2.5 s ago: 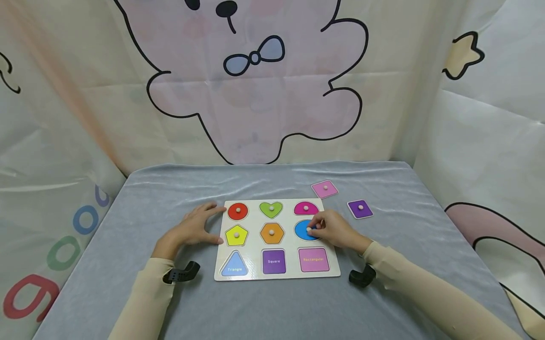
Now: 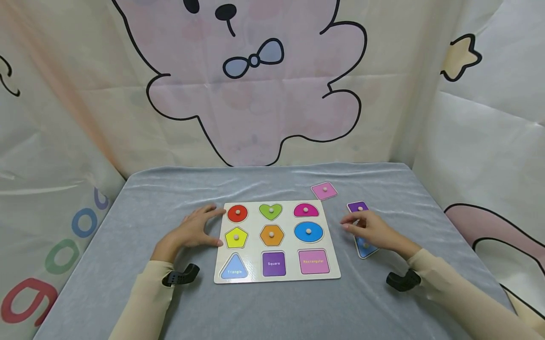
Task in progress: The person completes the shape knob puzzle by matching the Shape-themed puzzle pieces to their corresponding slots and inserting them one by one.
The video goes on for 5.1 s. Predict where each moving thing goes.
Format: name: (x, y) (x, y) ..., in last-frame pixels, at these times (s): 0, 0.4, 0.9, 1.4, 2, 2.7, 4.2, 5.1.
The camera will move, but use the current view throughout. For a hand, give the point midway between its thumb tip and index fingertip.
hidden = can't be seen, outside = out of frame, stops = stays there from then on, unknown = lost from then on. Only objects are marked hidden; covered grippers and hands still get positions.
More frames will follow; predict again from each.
light blue triangle puzzle piece: (364, 248) (364, 248) (364, 248) (365, 246) (364, 246) (353, 239) (301, 235) (277, 240)
right hand: (347, 228) (358, 235) (367, 244) (369, 247) (370, 248) (357, 241) (304, 238) (279, 243)

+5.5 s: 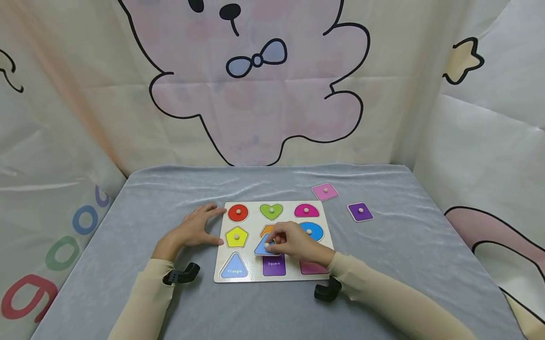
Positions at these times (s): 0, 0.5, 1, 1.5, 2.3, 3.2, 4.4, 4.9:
light blue triangle puzzle piece: (267, 246) (252, 254) (237, 263) stops
right hand: (269, 250) (254, 258) (238, 265) (233, 267) (235, 268) (233, 270) (264, 242) (286, 222)

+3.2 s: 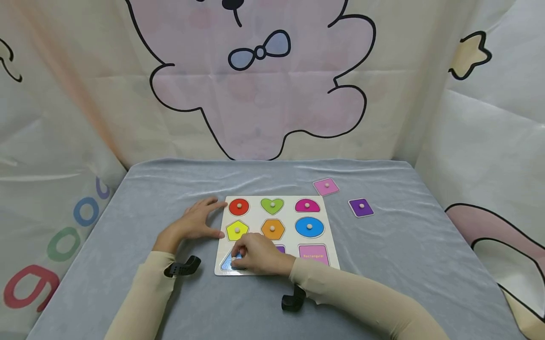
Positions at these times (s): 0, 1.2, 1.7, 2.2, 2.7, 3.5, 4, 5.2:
right hand: (234, 264) (264, 237) (287, 217) (313, 206) (336, 201) (363, 202) (369, 204) (369, 204)

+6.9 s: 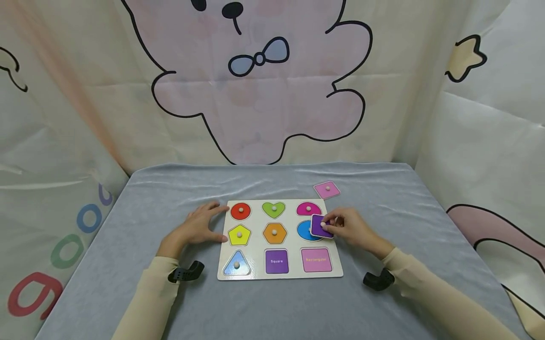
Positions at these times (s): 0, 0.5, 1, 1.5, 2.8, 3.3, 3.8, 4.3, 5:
purple square puzzle piece: (322, 226) (310, 232) (297, 244) (287, 250) (276, 260) stops
right hand: (327, 228) (314, 233) (301, 245) (290, 251) (279, 262) (279, 262) (284, 256) (295, 238) (318, 211)

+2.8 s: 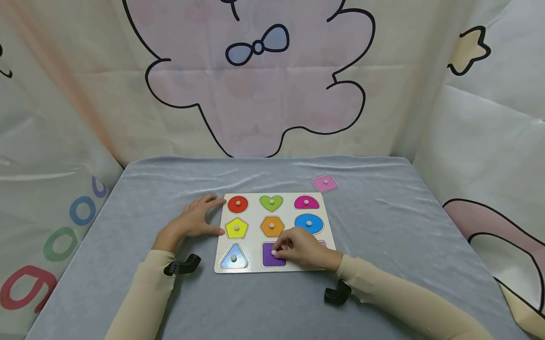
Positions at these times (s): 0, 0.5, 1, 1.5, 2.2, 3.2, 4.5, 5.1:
right hand: (276, 256) (277, 256) (282, 250) (293, 233) (316, 206) (332, 183) stops

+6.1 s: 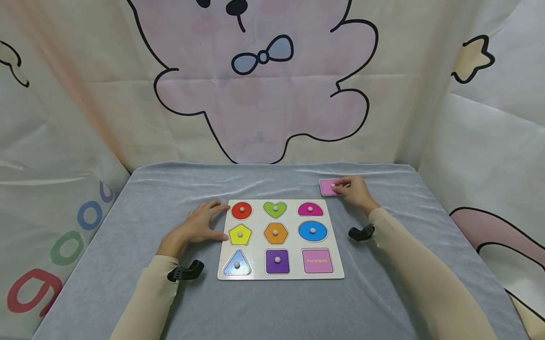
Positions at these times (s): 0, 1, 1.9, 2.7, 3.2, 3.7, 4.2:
pink rectangle puzzle piece: (331, 187) (326, 192) (324, 200) (321, 211) (319, 221) (317, 236) (316, 251)
right hand: (338, 186) (332, 192) (330, 201) (327, 213) (325, 223) (323, 239) (322, 254)

